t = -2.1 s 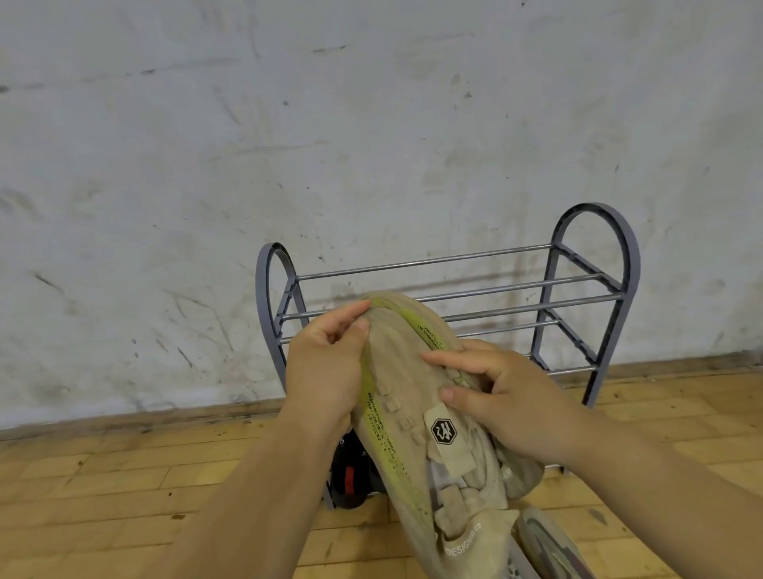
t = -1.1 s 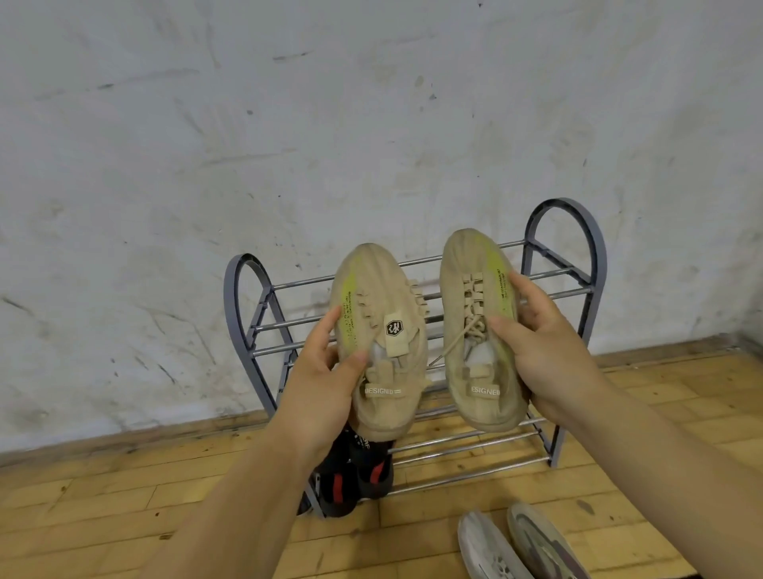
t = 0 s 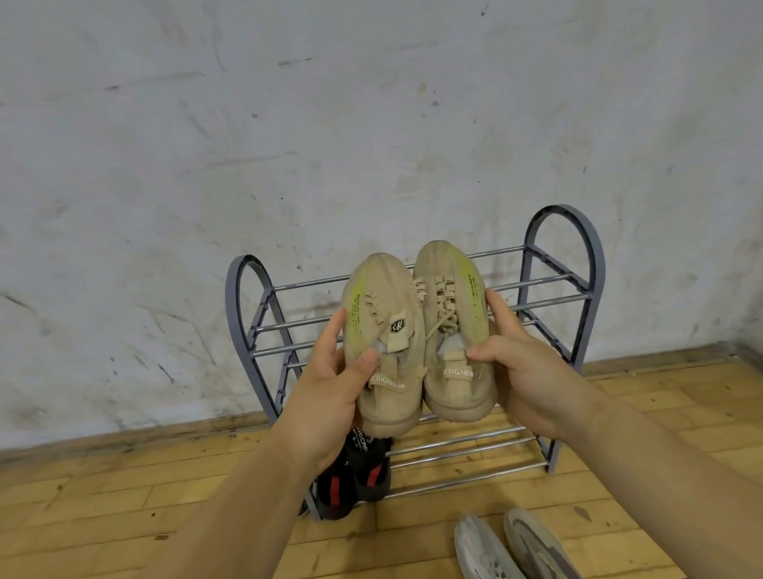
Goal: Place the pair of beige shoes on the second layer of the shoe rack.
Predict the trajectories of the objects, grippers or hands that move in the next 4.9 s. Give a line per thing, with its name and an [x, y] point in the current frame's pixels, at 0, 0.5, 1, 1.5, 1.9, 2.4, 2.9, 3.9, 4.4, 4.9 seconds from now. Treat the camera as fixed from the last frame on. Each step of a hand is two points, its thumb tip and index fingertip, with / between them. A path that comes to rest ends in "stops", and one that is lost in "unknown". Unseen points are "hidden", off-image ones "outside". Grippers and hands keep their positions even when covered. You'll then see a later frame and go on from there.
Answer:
beige sneaker with black badge: [384, 344] [386, 386] [367, 455] [335, 394] [324, 376] [317, 374] [313, 374] [307, 370] stops
beige sneaker with lime stripe: [453, 331] [492, 376] [496, 455] [414, 396] [368, 362] [372, 365] [371, 365] [348, 366] stops
left hand: [376, 351]/[353, 303] [380, 419]/[376, 342] [360, 485]/[370, 410] [338, 418]/[310, 367] [327, 389]/[304, 355] [336, 407]/[316, 371] [325, 410]/[288, 373] [307, 409]/[293, 382] stops
right hand: [467, 356]/[463, 280] [512, 371]/[479, 325] [500, 437]/[467, 422] [424, 415]/[407, 366] [375, 363]/[364, 347] [372, 417]/[383, 360] [374, 410]/[374, 358] [342, 412]/[348, 369] [365, 411]/[371, 361] [382, 405]/[385, 374]

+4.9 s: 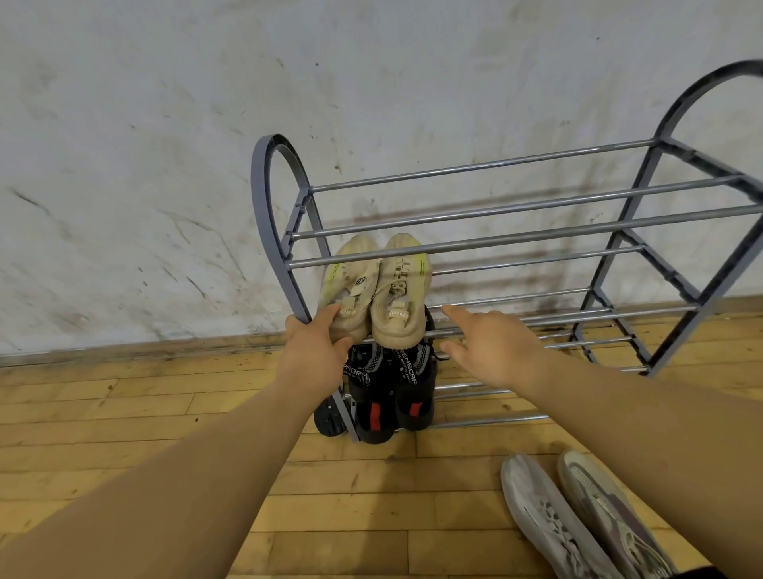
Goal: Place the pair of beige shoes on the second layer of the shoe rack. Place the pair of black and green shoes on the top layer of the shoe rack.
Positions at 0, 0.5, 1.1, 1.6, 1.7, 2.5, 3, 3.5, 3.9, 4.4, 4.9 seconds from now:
beige sneaker with black badge: [351, 288] [349, 291] [349, 291] [348, 293] [356, 304] stops
black and green sneaker: [329, 418] [329, 418] [329, 418] [329, 418] [329, 418] [329, 418] [304, 393] [288, 473] [288, 481] [201, 533] [154, 576]
left hand: [346, 333]/[332, 300] [349, 347]/[329, 305] [341, 343]/[330, 329] [335, 368]/[326, 312] [328, 397]/[321, 331] [329, 434]/[322, 422] [329, 422]/[322, 409] [307, 554]/[305, 512] [325, 544]/[317, 511] outside/[175, 564] outside
right hand: [443, 337]/[445, 301] [422, 344]/[425, 292] [394, 341]/[399, 295] [393, 346]/[397, 295] [379, 372]/[373, 324] [363, 485]/[360, 455] [364, 482]/[362, 448] [348, 506]/[355, 471] [327, 500]/[340, 466] [261, 533]/[268, 490] [240, 561]/[235, 521]

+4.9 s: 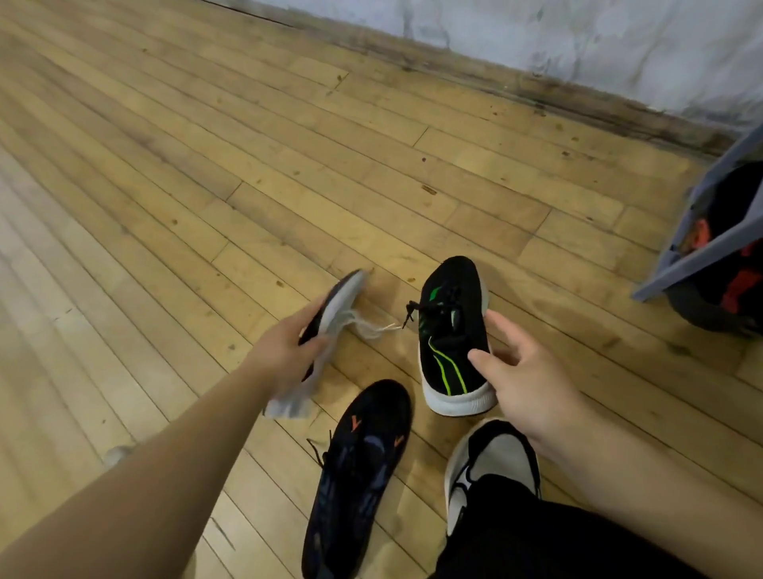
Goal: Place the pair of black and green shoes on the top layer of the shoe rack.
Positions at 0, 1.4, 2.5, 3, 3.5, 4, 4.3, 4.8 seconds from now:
grey sneaker with dark sole: [320, 340] [218, 384] hidden hidden hidden hidden hidden hidden
left hand: [326, 336]/[327, 291] [133, 513]/[114, 453] unknown
right hand: [475, 350]/[480, 304] [200, 486]/[199, 377] unknown

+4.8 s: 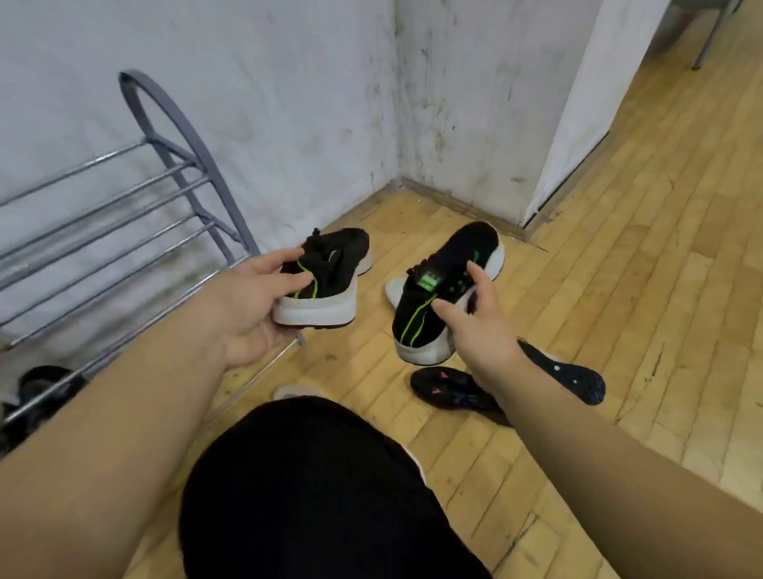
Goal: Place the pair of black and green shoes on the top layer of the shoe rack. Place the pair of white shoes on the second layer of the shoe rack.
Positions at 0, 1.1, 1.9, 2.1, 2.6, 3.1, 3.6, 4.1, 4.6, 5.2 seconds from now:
black and green sneaker: [324, 277] outside outside outside outside outside outside stops
black and green sneaker: [446, 290] outside outside outside outside outside outside stops
white sneaker: [296, 392] [296, 392] [296, 392] [296, 392] [296, 392] [296, 392] [296, 392] [296, 392] [301, 454] [267, 444]
cream and mauve sneaker: [318, 414] [318, 414] [318, 414] [318, 414] [318, 414] [318, 414] [318, 414] [318, 414] [322, 418] [291, 415]
left hand: [307, 279]/[311, 252] outside outside outside outside outside outside [189, 451]/[176, 421] [300, 464]/[282, 453] [254, 451]/[230, 436]
right hand: [436, 299]/[470, 260] outside outside outside outside outside outside [254, 404]/[250, 378] [334, 433]/[333, 411] [286, 419]/[289, 401]

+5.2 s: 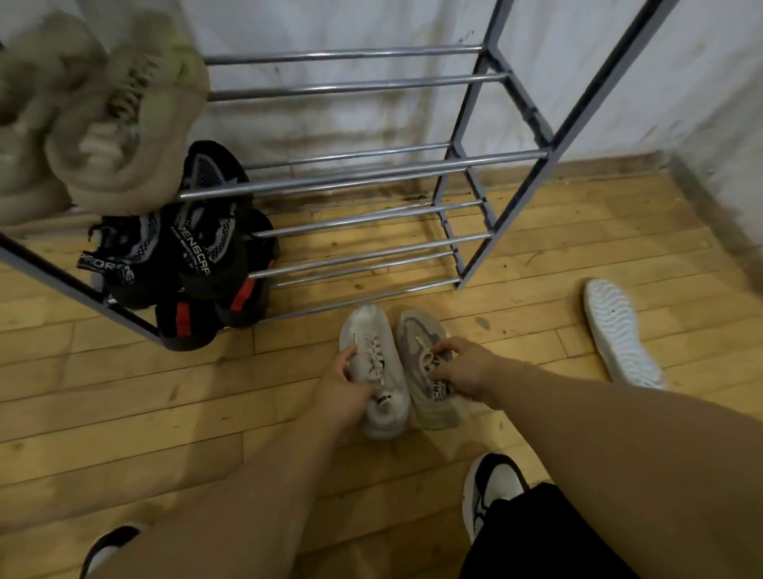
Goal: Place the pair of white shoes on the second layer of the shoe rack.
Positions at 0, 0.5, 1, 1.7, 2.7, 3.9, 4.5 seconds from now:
white sneaker: [374, 370] [449, 456] [409, 363] [310, 165] [329, 174] outside outside
cream and mauve sneaker: [427, 368] [652, 395] [675, 223] [466, 91] [496, 97] stops
left hand: [378, 384]/[355, 345] [411, 365]/[400, 300] [341, 273]/[319, 157] [315, 174]/[281, 127] [332, 175]/[297, 133] unknown
right hand: [428, 374]/[433, 352] [559, 308]/[524, 289] [620, 193]/[599, 163] [495, 56]/[505, 47] [440, 143]/[463, 91] outside outside

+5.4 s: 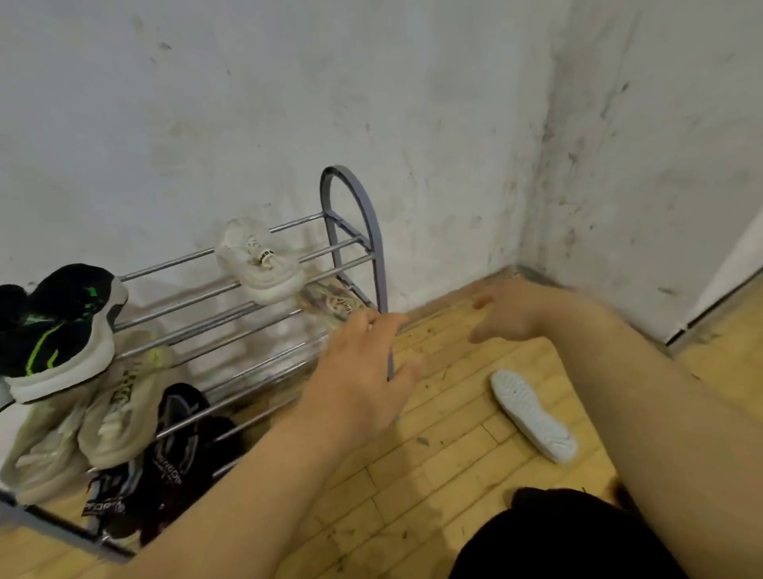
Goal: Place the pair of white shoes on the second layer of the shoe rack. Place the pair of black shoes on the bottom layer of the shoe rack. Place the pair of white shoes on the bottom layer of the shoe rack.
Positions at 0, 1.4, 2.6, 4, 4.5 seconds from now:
black shoe with orange marks: hidden [420, 485] [336, 435] [358, 387] [358, 387]
white sneaker: [533, 414] [533, 414] [533, 414] [522, 407] [451, 448]
left hand: [420, 356]/[408, 315] [424, 501]/[391, 471] [316, 473]/[296, 445] [431, 488]/[409, 448] [449, 459]/[432, 442]
right hand: [463, 335]/[474, 304] [444, 502]/[441, 446] [378, 472]/[360, 438] [530, 454]/[550, 413] [479, 465]/[489, 438]

